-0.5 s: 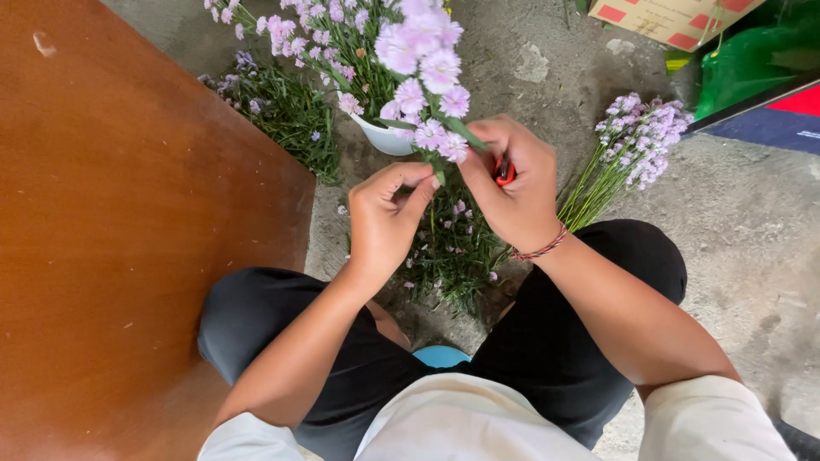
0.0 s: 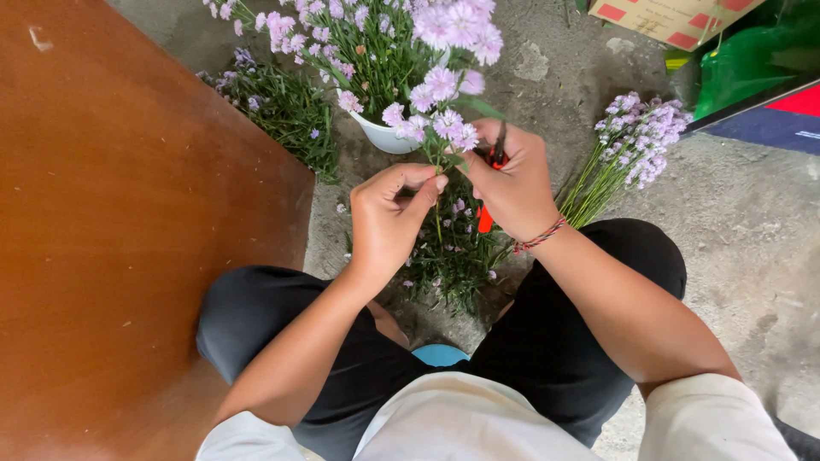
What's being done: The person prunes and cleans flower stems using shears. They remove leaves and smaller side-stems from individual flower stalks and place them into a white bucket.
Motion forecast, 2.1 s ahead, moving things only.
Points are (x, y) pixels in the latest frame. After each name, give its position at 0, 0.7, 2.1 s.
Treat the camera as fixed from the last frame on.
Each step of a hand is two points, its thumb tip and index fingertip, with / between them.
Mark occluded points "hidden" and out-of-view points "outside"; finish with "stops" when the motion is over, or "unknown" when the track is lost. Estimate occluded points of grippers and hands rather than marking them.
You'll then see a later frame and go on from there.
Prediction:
purple flower stalk: (441, 109) (438, 115) (456, 116)
red-handled pruning shears: (496, 163) (474, 187) (460, 198)
right hand: (462, 148)/(462, 146) (438, 158)/(447, 160) (443, 158)/(435, 157)

